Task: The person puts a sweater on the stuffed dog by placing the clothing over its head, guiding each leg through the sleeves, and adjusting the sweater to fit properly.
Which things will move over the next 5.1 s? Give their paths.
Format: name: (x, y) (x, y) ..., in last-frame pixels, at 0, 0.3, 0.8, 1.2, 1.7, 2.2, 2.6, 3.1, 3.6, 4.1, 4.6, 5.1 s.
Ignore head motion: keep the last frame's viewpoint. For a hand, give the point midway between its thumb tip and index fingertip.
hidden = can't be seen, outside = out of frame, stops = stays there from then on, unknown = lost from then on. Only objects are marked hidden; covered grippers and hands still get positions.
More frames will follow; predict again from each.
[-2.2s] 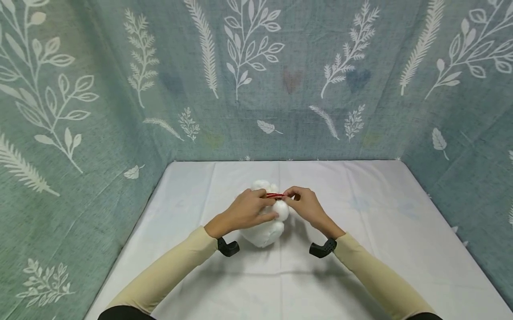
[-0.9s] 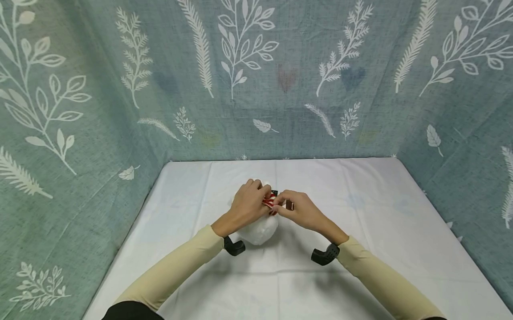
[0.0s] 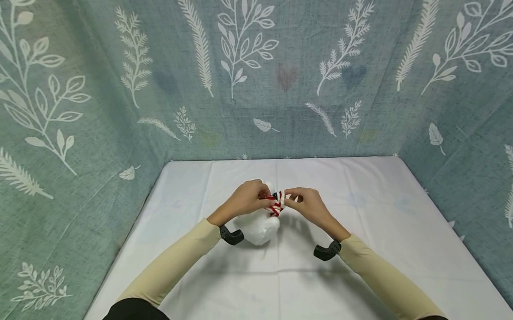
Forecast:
white stuffed dog: (259, 217) (259, 217) (258, 216) (259, 217) (261, 217) (261, 217) (262, 217) (261, 217) (263, 218) (263, 217) (270, 215) (274, 216)
red and white striped sweater: (275, 204) (274, 205) (272, 207) (274, 208) (271, 209) (269, 209) (271, 209) (268, 209) (267, 212) (268, 210) (273, 204) (274, 202)
left hand: (265, 202) (266, 204) (266, 206) (266, 207) (255, 208) (258, 210) (258, 210) (254, 209) (255, 203) (257, 204) (257, 200) (258, 213)
right hand: (277, 198) (274, 200) (275, 208) (280, 210) (283, 208) (276, 206) (273, 209) (274, 208) (273, 210) (275, 209) (285, 216) (293, 223)

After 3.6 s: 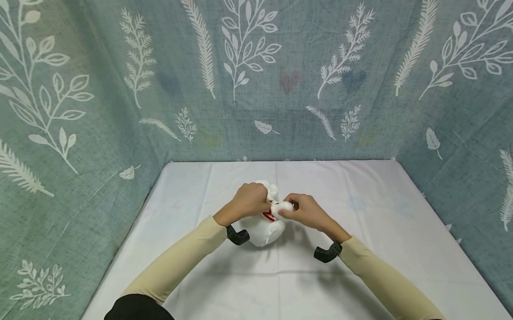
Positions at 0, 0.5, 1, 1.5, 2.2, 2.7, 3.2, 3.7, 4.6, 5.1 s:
white stuffed dog: (264, 219) (264, 218) (271, 216) (275, 217) stops
red and white striped sweater: (269, 213) (269, 211) (274, 205) (275, 203) (277, 201) (277, 199) (278, 198) (281, 203) (276, 204) (276, 207)
left hand: (256, 204) (258, 205) (258, 201) (259, 214) (264, 207) (263, 204) (266, 201) (267, 213) (261, 200) (262, 204)
right hand: (274, 211) (276, 211) (286, 218) (293, 224) (294, 214) (282, 206) (273, 206) (278, 200) (276, 204) (273, 208)

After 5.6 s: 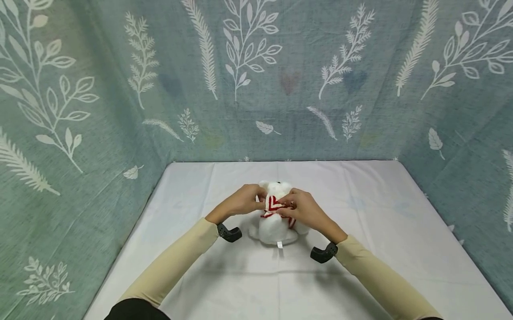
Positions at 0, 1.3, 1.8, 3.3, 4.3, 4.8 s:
white stuffed dog: (277, 217) (275, 215) (273, 215) (271, 213) (267, 212) (266, 212)
right hand: (271, 209) (280, 210) (273, 210) (276, 213) (265, 221) (278, 199)

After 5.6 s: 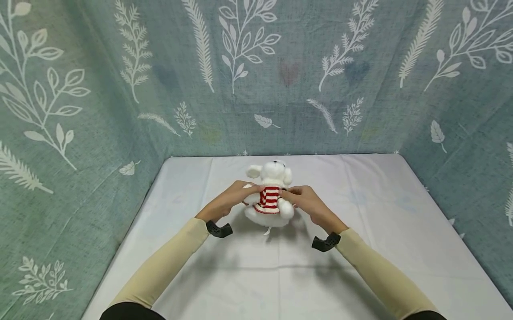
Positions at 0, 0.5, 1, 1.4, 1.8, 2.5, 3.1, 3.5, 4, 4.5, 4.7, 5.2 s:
white stuffed dog: (270, 197) (275, 186) (276, 188) (275, 193) (273, 195) (273, 197) (274, 198) (274, 198) (274, 200) (271, 201) stops
red and white striped sweater: (269, 199) (270, 204) (276, 207) (275, 212) (274, 215) (275, 215) (275, 216) (276, 216) (275, 217) (278, 208) (278, 208) (276, 204)
left hand: (259, 189) (260, 186) (263, 191) (263, 196) (264, 196) (251, 181) (282, 181) (278, 189) (276, 195) (270, 187) (270, 189) (264, 190)
right hand: (274, 193) (276, 191) (279, 192) (278, 198) (278, 201) (281, 202) (285, 205) stops

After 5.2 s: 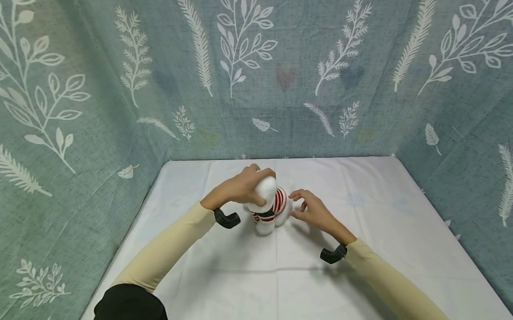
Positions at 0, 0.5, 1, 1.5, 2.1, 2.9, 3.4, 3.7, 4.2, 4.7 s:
left hand: (262, 192) (252, 196) stops
right hand: (284, 206) (280, 205) (274, 206) (282, 212) (274, 199) (275, 217) (279, 224) (277, 218) (276, 200) (279, 206)

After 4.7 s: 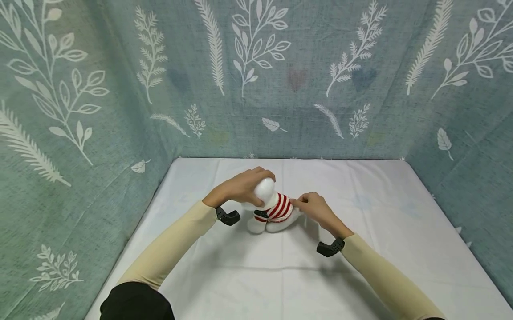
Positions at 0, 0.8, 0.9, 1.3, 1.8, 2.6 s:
white stuffed dog: (269, 204) (266, 202) (266, 202) (265, 202) (271, 200) (286, 194)
red and white striped sweater: (277, 208) (276, 208) (276, 207) (275, 207) (278, 210) (289, 210)
left hand: (263, 193) (246, 172) (245, 180) (250, 196) (259, 194) (272, 195)
right hand: (287, 206) (282, 221) (277, 223) (266, 222) (273, 215) (290, 194)

